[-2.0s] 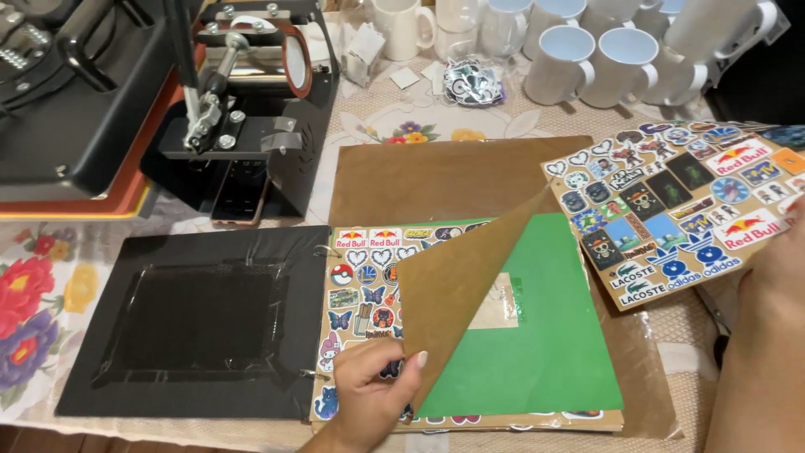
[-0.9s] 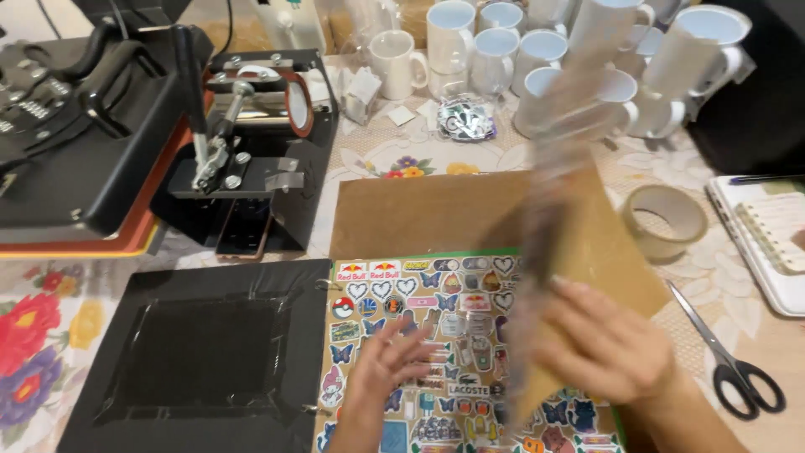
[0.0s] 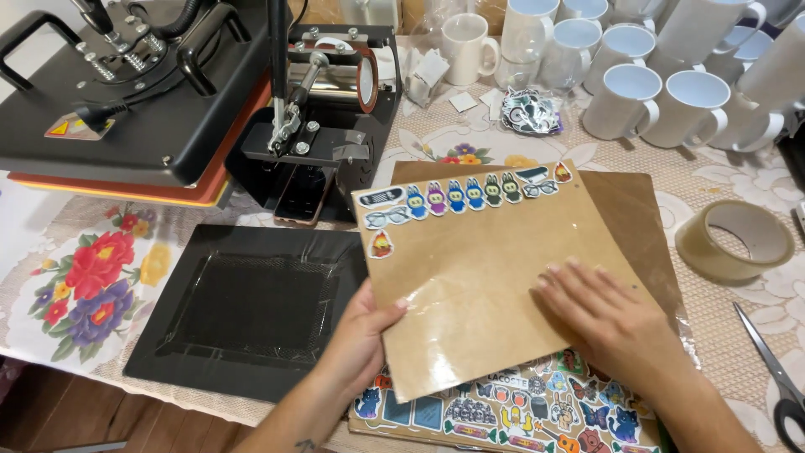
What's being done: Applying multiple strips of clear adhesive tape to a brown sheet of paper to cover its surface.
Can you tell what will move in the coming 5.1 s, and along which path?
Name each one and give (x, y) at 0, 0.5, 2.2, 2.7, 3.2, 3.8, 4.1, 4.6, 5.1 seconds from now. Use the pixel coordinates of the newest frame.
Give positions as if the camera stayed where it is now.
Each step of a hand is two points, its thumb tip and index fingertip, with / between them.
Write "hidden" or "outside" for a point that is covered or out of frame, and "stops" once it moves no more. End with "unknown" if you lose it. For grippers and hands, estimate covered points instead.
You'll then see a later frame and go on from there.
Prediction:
brown sheet with bunny-monster stickers on one side and logo stickers on the other: (497, 277) (229, 324) (293, 334) (282, 337) (282, 337) (275, 345) (286, 323) (270, 318) (310, 347)
metal binder ring: (380, 252) (380, 252) (380, 252) (396, 256) (407, 256) (409, 256) hidden hidden hidden
left hand: (404, 305)/(399, 267) (115, 347)/(127, 306) (205, 297)/(202, 288) (403, 278)/(403, 259) (417, 263)/(410, 263) (387, 296)/(397, 259) (401, 263)/(403, 253) (382, 269)/(382, 261) (406, 268)/(410, 265)
right hand: (580, 322)/(543, 285) (640, 300)/(668, 263) unknown

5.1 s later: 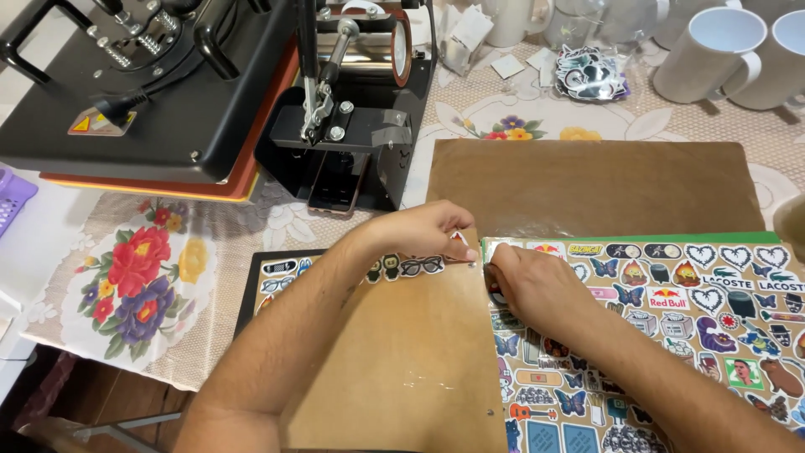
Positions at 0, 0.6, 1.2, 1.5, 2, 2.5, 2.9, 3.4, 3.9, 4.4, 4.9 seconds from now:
brown sheet with bunny-monster stickers on one side and logo stickers on the other: (377, 352) (365, 346) (351, 330) (347, 328) (349, 324) (352, 310) (352, 310) (352, 310) (351, 305) (351, 307) (346, 309)
left hand: (472, 261)/(473, 256) (457, 263)/(461, 251) (451, 267)/(456, 258) (460, 261)/(463, 255) (474, 258)/(473, 255) (487, 273)/(488, 222) (474, 391)/(460, 389) (469, 400)/(474, 374) (467, 385)/(460, 384) (435, 417)/(438, 365) (431, 401)/(449, 376)
right hand: (497, 270)/(507, 277) (493, 268)/(506, 277) (497, 259)/(508, 265) (500, 259)/(509, 265) (499, 257)/(508, 260) (501, 263)/(503, 242) (497, 399)/(497, 387) (490, 401)/(500, 389) (495, 386)/(512, 387) (495, 383)/(519, 390) (490, 382)/(515, 387)

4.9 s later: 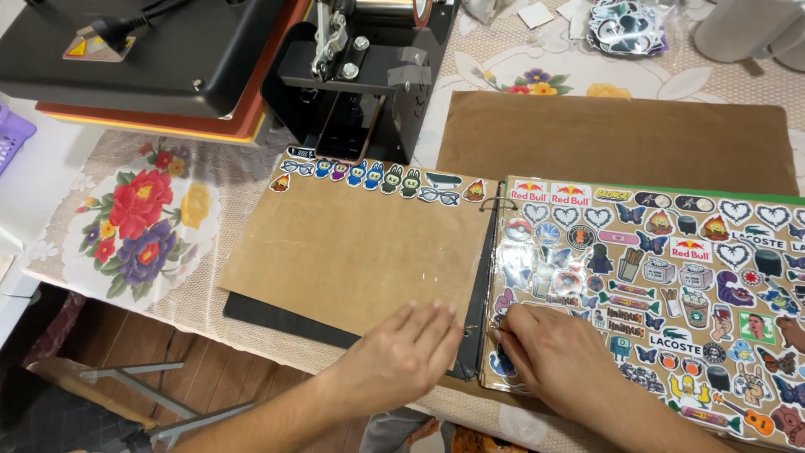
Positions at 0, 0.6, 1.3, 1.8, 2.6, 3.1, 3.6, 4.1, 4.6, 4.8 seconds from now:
green sheet: (698, 191) (698, 191) (698, 191) (698, 191) (698, 191) (698, 191) (698, 191) (698, 191) (698, 191) (713, 410)
metal binder ring: (482, 330) (479, 332) (490, 332) (490, 332) (482, 337) (472, 335) (459, 325) (446, 316) stops
left hand: (438, 349)/(458, 326) (451, 363)/(467, 359) (470, 379)/(481, 346) (479, 369)/(485, 338) (464, 336)/(464, 334) (453, 331)/(465, 329) (503, 343)/(493, 278) (630, 415)/(627, 375) (632, 381)/(654, 373) (646, 440)/(643, 377)
right hand: (497, 335)/(521, 342) (496, 337)/(519, 345) (499, 339)/(518, 347) (498, 341)/(515, 349) (500, 348)/(501, 345) (496, 352)/(497, 350) (626, 283)/(635, 255) outside outside/(757, 409) outside/(775, 431)

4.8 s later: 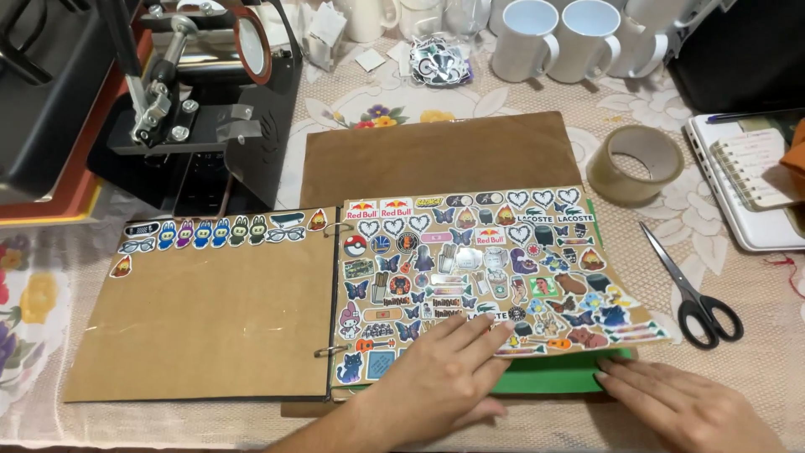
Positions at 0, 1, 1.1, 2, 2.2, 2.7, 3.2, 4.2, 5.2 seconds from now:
green sheet: (553, 372) (584, 335) (579, 318) outside (81, 310) (270, 219) stops
brown page with football shirt, hummingbird and One Piece stickers: hidden hidden hidden (161, 305) (224, 323) (210, 314) stops
left hand: (508, 416)/(500, 360) (507, 381)/(483, 366) (508, 379)/(483, 362) (186, 405)/(188, 436) (168, 394)/(173, 390) (120, 418)/(42, 440) (341, 348)/(346, 356) (451, 406)/(457, 358) (528, 399)/(544, 368)
right hand: (647, 410)/(607, 375) (615, 367)/(610, 350) (609, 344)/(598, 313) (464, 278)/(453, 208) (394, 310)/(366, 258) (331, 234)/(337, 238) (328, 221)/(333, 226) (713, 236)/(701, 221) (630, 323)/(631, 265)

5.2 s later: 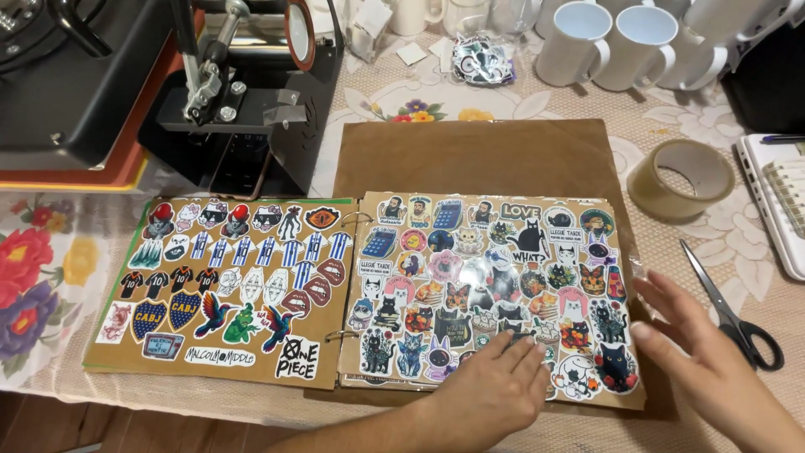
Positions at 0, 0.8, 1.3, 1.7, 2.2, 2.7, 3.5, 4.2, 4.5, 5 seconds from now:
brown page with cat stickers: (491, 292) (454, 238) (477, 280) (477, 280) (477, 280) (477, 280) (477, 280) (477, 280) (477, 280) (488, 288)
metal binder ring: (357, 216) (357, 216) (357, 216) (357, 216) (357, 216) (357, 216) (381, 216) (371, 216) (362, 216) (362, 216)
left hand: (530, 398)/(549, 369) (433, 318)/(414, 340) (336, 345)/(333, 335) (325, 343)/(331, 340) (324, 340)/(316, 338) (337, 340)/(335, 338) (363, 223)/(358, 218) (348, 230)/(337, 211) (488, 389)/(502, 324) (512, 391)/(500, 360)
right hand: (641, 329)/(647, 272) (589, 301)/(580, 249) unknown

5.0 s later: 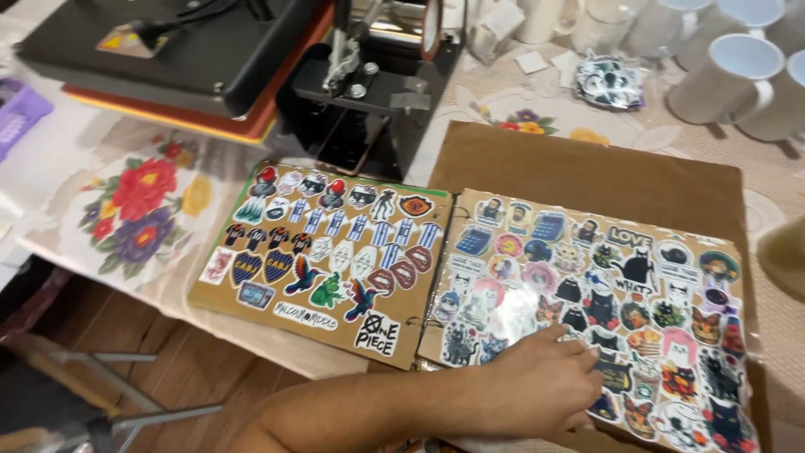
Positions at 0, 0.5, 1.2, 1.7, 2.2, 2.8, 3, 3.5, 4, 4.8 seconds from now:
brown page with cat stickers: (585, 315) (590, 210) (550, 196) (328, 151) (269, 194) (276, 169) (274, 157) (634, 158) (628, 325) (587, 303)
metal binder ring: (424, 323) (424, 323) (424, 323) (424, 323) (424, 323) (398, 314) (397, 314) (411, 316) (425, 318) (417, 317)
left hand: (591, 424)/(579, 389) (513, 294)/(508, 292) (480, 287)/(465, 297) (321, 257)/(280, 246) (259, 278)/(214, 281) (274, 269)/(233, 267) (275, 263)/(234, 259) (501, 312)/(503, 273) outside/(654, 452) (402, 313)/(401, 312)

